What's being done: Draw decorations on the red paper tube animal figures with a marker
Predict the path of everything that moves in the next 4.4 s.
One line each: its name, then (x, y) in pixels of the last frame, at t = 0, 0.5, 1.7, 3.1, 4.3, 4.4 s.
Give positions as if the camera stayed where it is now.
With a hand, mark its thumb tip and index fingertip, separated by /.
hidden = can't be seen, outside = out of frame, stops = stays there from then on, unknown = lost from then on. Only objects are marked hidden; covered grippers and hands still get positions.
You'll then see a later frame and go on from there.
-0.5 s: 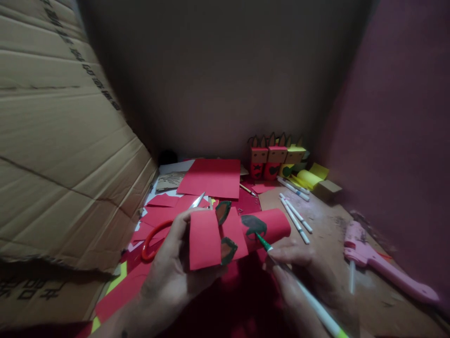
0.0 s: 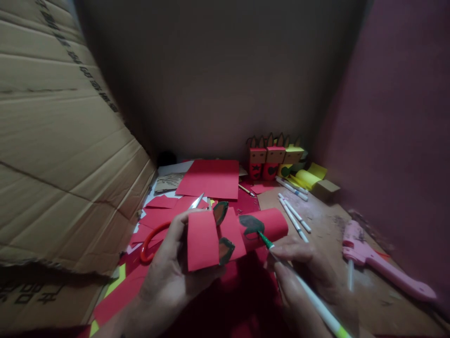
white marker with green tip: (303, 284) (293, 286) (294, 286) (289, 287) stops
right hand: (280, 262)/(274, 264) (273, 269)/(265, 263) (272, 267)/(264, 262) (268, 272)/(260, 265) (254, 278)/(255, 261) (260, 276)/(258, 266)

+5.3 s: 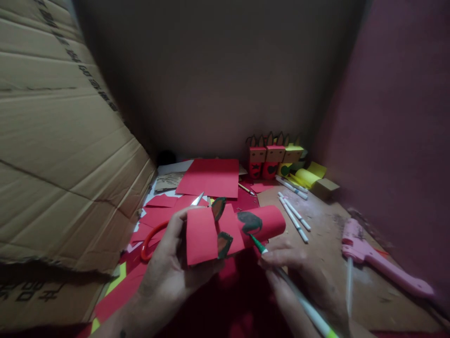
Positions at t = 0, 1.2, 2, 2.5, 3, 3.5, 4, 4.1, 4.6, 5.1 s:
white marker with green tip: (292, 286) (289, 287) (292, 284) (299, 285) (295, 286) (305, 283) stops
right hand: (272, 269)/(264, 268) (270, 271)/(261, 265) (274, 267)/(266, 266) (278, 265)/(270, 266) (275, 267)/(268, 268) (282, 257)/(275, 260) stops

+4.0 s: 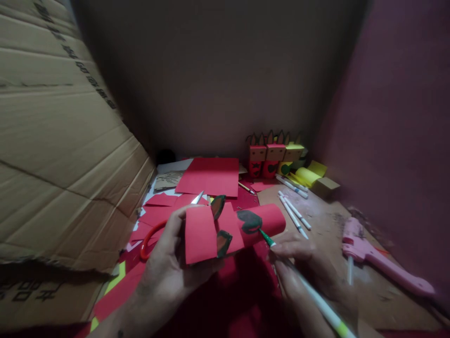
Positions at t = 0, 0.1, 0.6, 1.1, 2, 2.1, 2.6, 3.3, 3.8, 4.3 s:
white marker with green tip: (306, 284) (306, 284) (306, 282) (304, 284) (303, 283) (307, 281) (301, 283) (303, 282) (295, 285) (298, 285)
right hand: (281, 258)/(274, 260) (282, 257)/(275, 260) (282, 257)/(274, 258) (281, 259)/(273, 259) (279, 261)/(273, 262) (279, 259)/(273, 259) (279, 262)/(271, 263) (278, 263)/(271, 262) (278, 266)/(269, 264) (274, 269)/(266, 264)

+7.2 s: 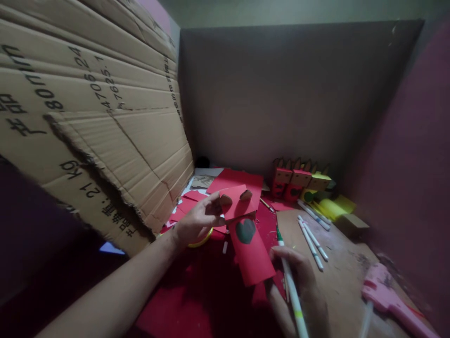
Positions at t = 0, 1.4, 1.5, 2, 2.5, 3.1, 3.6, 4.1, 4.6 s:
red paper tube animal figure: (244, 232) (262, 219) (259, 220) (251, 218) (254, 222) (257, 224) stops
white marker with green tip: (290, 282) (292, 272) (292, 272) (313, 273) (319, 283) (323, 285) (325, 285) stops
left hand: (227, 222)/(226, 205) (253, 210)/(265, 217) (254, 210)/(263, 216) (250, 219)/(260, 214) (253, 228)/(263, 216) (256, 233)/(264, 220) stops

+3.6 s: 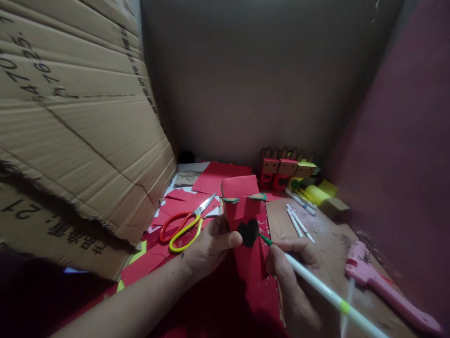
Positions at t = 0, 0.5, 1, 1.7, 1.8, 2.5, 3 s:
white marker with green tip: (316, 283) (317, 286) (319, 285) (320, 288) (320, 289) (321, 294) (317, 298)
right hand: (274, 244)/(271, 253) (274, 247)/(272, 258) (275, 244)/(275, 255) (274, 248)/(272, 260) (274, 248)/(272, 261) (273, 253)/(270, 266) (269, 254)/(266, 271)

